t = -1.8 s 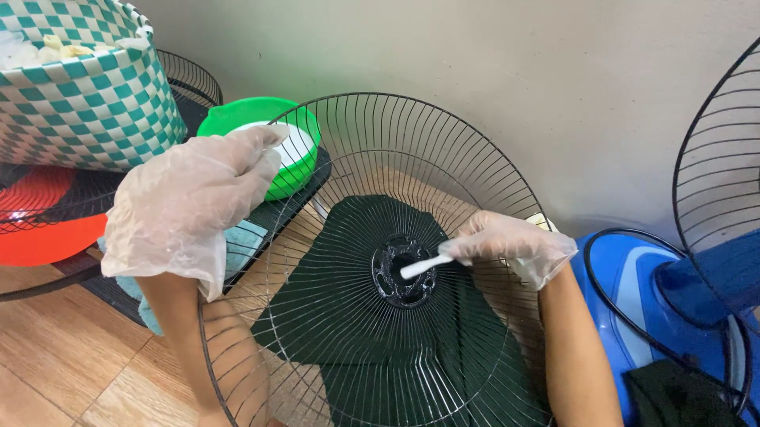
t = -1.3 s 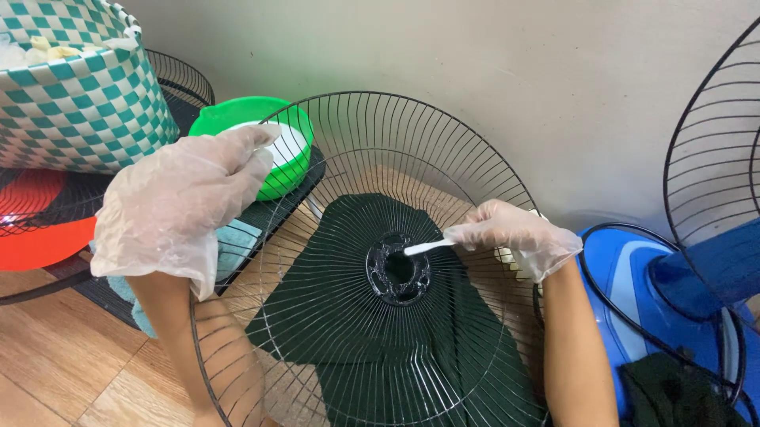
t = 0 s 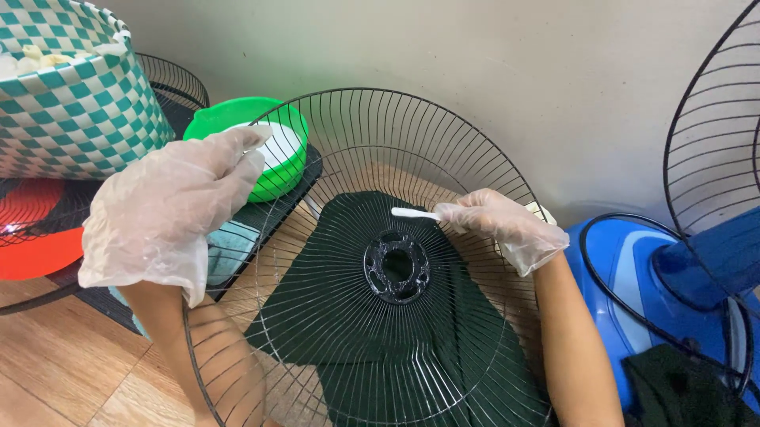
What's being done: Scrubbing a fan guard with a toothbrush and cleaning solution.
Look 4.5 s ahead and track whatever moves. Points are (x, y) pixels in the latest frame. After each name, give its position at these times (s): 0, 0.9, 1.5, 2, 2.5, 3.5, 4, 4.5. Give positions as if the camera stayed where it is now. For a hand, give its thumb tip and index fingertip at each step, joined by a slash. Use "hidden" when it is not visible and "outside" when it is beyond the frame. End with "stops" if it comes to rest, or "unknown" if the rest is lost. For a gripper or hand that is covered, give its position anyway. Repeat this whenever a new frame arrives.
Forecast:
white toothbrush: (427, 215) (409, 203) (381, 210) (387, 202) (380, 205) (397, 195) (455, 180) (361, 237)
right hand: (440, 216)/(444, 232) (419, 204)/(432, 227) (393, 214)/(412, 244) (398, 205)/(421, 239) (393, 208)/(411, 242) (415, 185)/(431, 226) (470, 166)/(483, 203) (378, 222)/(402, 255)

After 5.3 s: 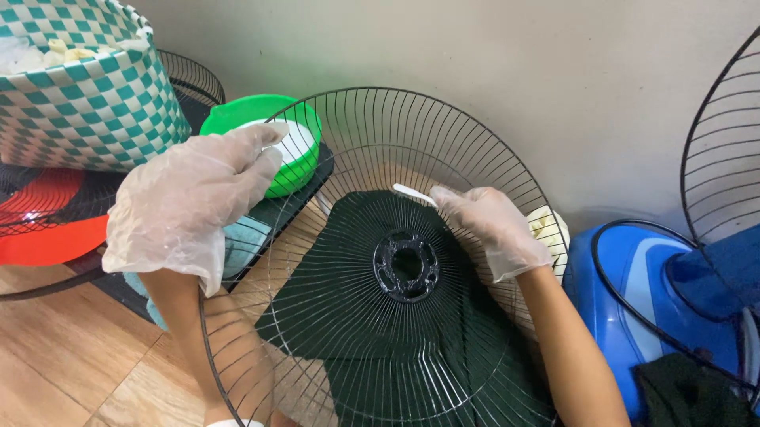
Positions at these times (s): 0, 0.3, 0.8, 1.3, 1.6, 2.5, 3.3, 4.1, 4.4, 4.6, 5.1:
white toothbrush: (426, 198) (410, 193) (395, 175) (394, 170) (410, 191) (392, 193) (402, 172) (425, 176) (387, 195) (400, 193) (413, 175)
left hand: (274, 159)/(275, 135) (278, 158)/(280, 135) (267, 165)/(270, 138) (275, 176)/(273, 137) (285, 163)/(281, 135) (288, 159)/(281, 130) (289, 159)/(280, 132) (286, 162)/(278, 132) (284, 162)/(278, 133) (274, 173)/(289, 137) (259, 181)/(284, 140)
right hand: (434, 197)/(460, 233) (421, 195)/(439, 226) (405, 168)/(419, 194) (403, 167)/(427, 197) (417, 179)/(452, 207) (401, 189)/(428, 212) (409, 164)/(436, 194) (432, 170)/(457, 199) (398, 189)/(426, 217) (405, 186)/(435, 209) (417, 167)/(443, 197)

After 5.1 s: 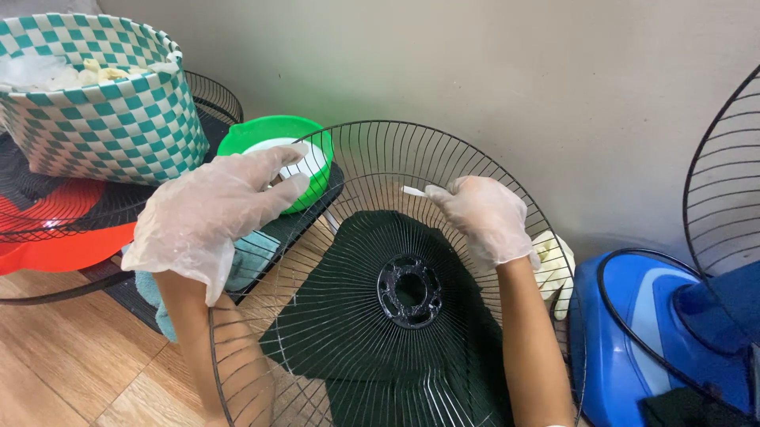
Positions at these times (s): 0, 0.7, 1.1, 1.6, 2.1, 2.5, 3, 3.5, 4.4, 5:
white toothbrush: (423, 195) (428, 203) (438, 205) (431, 207) (443, 207) (453, 211) (457, 207) (458, 204) (426, 184) (382, 218)
left hand: (273, 196)/(299, 158) (273, 196)/(299, 158) (301, 180)/(298, 152) (299, 184)/(300, 153) (265, 210)/(313, 177) (260, 216)/(310, 180) (267, 208)/(307, 180) (251, 207)/(308, 179) (253, 206)/(306, 179) (254, 217)/(304, 178)
right hand: (427, 187)/(452, 217) (434, 199)/(468, 223) (444, 202)/(481, 227) (434, 203)/(465, 225) (452, 203)/(485, 223) (459, 206)/(489, 222) (461, 204)/(497, 229) (463, 199)/(482, 219) (434, 178)/(449, 208) (371, 232)/(387, 252)

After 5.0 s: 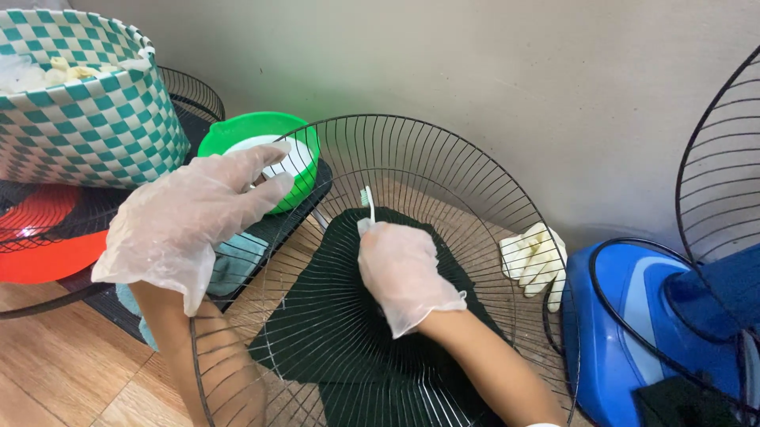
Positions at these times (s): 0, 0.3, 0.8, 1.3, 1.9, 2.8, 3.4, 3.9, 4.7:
white toothbrush: (372, 213) (373, 222) (385, 211) (386, 192) (397, 186) (392, 194) (385, 191) (425, 156) (384, 266)
left hand: (237, 217)/(288, 174) (238, 217)/(287, 175) (237, 218)/(289, 173) (265, 197)/(290, 159) (292, 180)/(292, 144) (295, 178)/(283, 147) (292, 176)/(287, 146) (283, 168)/(274, 144) (274, 186)/(258, 146)
right hand: (361, 227)/(378, 248) (365, 253)/(371, 257) (406, 237)/(411, 239) (402, 193)/(417, 214) (413, 201)/(434, 223) (405, 211)/(417, 228) (405, 214)/(405, 219) (452, 187)/(454, 185) (394, 273)/(412, 291)

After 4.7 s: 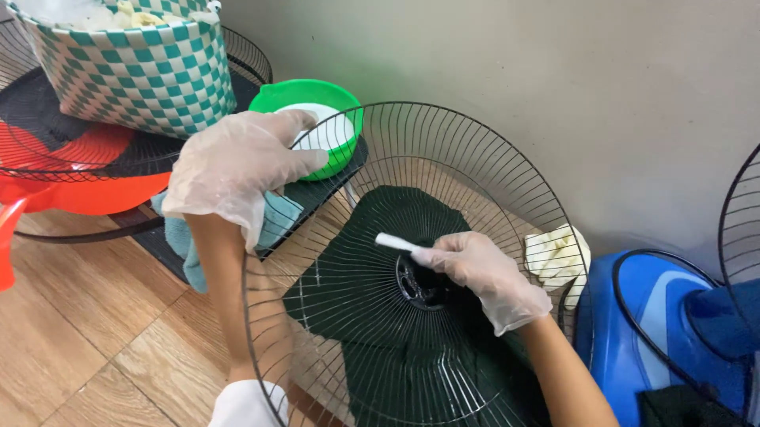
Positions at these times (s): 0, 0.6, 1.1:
white toothbrush: (408, 247) (405, 268) (433, 218)
right hand: (418, 254)/(431, 273) (417, 261)/(438, 285) (431, 234)/(440, 259)

